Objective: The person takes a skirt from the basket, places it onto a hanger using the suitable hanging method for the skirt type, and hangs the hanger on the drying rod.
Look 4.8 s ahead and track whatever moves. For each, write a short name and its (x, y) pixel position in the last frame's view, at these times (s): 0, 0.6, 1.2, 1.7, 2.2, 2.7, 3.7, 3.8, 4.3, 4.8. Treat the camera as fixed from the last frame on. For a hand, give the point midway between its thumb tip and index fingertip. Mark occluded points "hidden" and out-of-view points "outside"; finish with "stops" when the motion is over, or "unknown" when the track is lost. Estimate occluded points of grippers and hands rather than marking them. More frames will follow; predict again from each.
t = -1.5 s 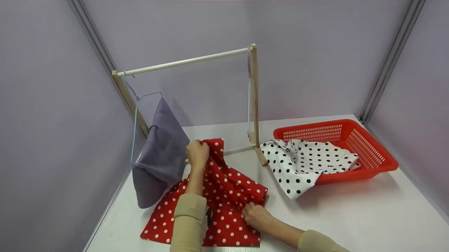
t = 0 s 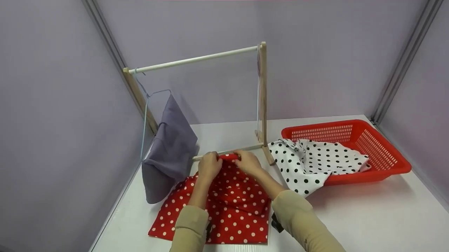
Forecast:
red polka-dot skirt: (221, 201) (219, 199) (216, 198) (214, 199) (216, 203) (216, 206) (218, 213) stops
left hand: (217, 161) (222, 195) (238, 209) (238, 207) (212, 195) (206, 167) (213, 193) (214, 198) (218, 182) (226, 185)
right hand: (233, 157) (232, 157) (225, 152) (207, 159) (220, 186) (224, 215) (237, 194) (238, 194) stops

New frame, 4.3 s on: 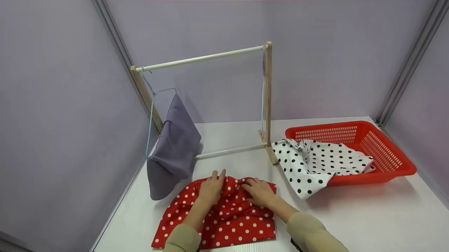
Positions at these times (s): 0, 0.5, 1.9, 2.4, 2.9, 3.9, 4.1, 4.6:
red polka-dot skirt: (222, 212) (222, 212) (221, 211) (222, 206) (227, 197) stops
left hand: (221, 181) (230, 183) (225, 186) (212, 162) (199, 147) (205, 172) (209, 168) (217, 178)
right hand: (243, 193) (244, 193) (245, 194) (248, 194) (252, 187) (264, 181) (264, 178) (251, 201)

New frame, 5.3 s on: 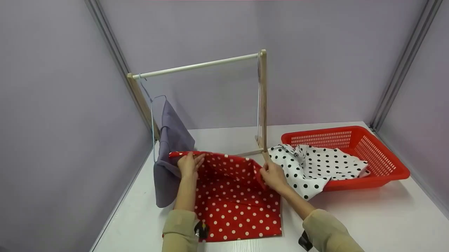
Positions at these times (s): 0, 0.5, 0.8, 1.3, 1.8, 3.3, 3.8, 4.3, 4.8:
red polka-dot skirt: (228, 196) (228, 193) (227, 193) (226, 194) (221, 192) (216, 191) stops
pink wire hanger: hidden hidden hidden hidden hidden hidden (260, 103) (262, 99) (269, 99)
left hand: (194, 152) (225, 163) (218, 195) (203, 204) (194, 202) (250, 229) stops
right hand: (261, 171) (250, 179) (255, 194) (249, 204) (241, 205) (261, 127) (259, 124) (264, 116) (272, 120)

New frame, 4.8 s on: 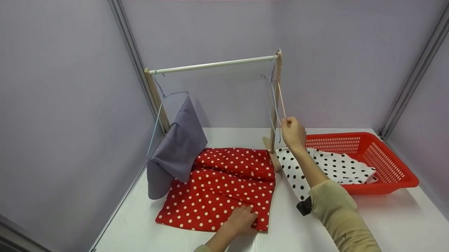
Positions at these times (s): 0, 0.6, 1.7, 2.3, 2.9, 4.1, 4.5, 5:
pink wire hanger: (281, 100) (287, 102) (299, 143) (293, 162) (285, 182) (278, 195) (279, 189) (275, 184)
left hand: (254, 227) (254, 227) (255, 227) (255, 227) (256, 225) (246, 206) stops
right hand: (283, 121) (291, 124) (305, 171) (294, 178) (287, 188) (275, 177) (279, 172) (277, 166)

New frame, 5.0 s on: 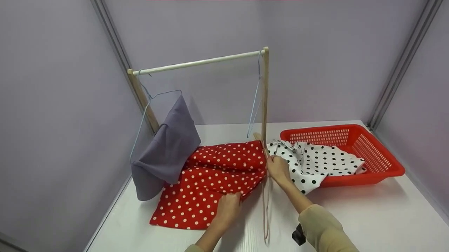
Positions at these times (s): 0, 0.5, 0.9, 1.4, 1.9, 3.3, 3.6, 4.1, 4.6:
pink wire hanger: (267, 178) (263, 175) (263, 175) (255, 175) (251, 176) (244, 177) (244, 177) (241, 176) (240, 177)
left hand: (238, 200) (238, 199) (238, 197) (243, 192) (246, 193) (241, 197) (240, 192) (241, 187) (242, 186)
right hand: (268, 160) (259, 157) (257, 157) (254, 157) (249, 159) (243, 163) (243, 163) (248, 161) (255, 173)

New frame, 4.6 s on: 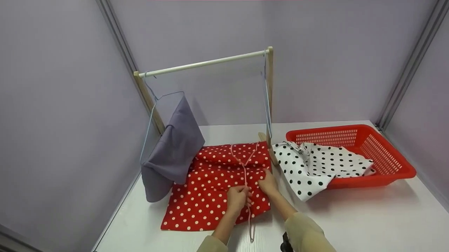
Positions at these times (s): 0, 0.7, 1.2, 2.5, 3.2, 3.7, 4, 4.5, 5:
red polka-dot skirt: (219, 185) (223, 184) (227, 183) (231, 186) (230, 185) (232, 176) (230, 172) (222, 162) (220, 142)
pink wire hanger: (246, 179) (232, 176) (230, 176) (225, 175) (224, 168) (222, 155) (220, 150) (211, 137) (203, 118)
left hand: (248, 188) (236, 185) (233, 185) (228, 184) (226, 177) (224, 164) (222, 160) (214, 143) (206, 123)
right hand: (261, 175) (256, 161) (259, 163) (271, 174) (266, 187) (252, 193) (270, 178) (303, 177) (304, 177)

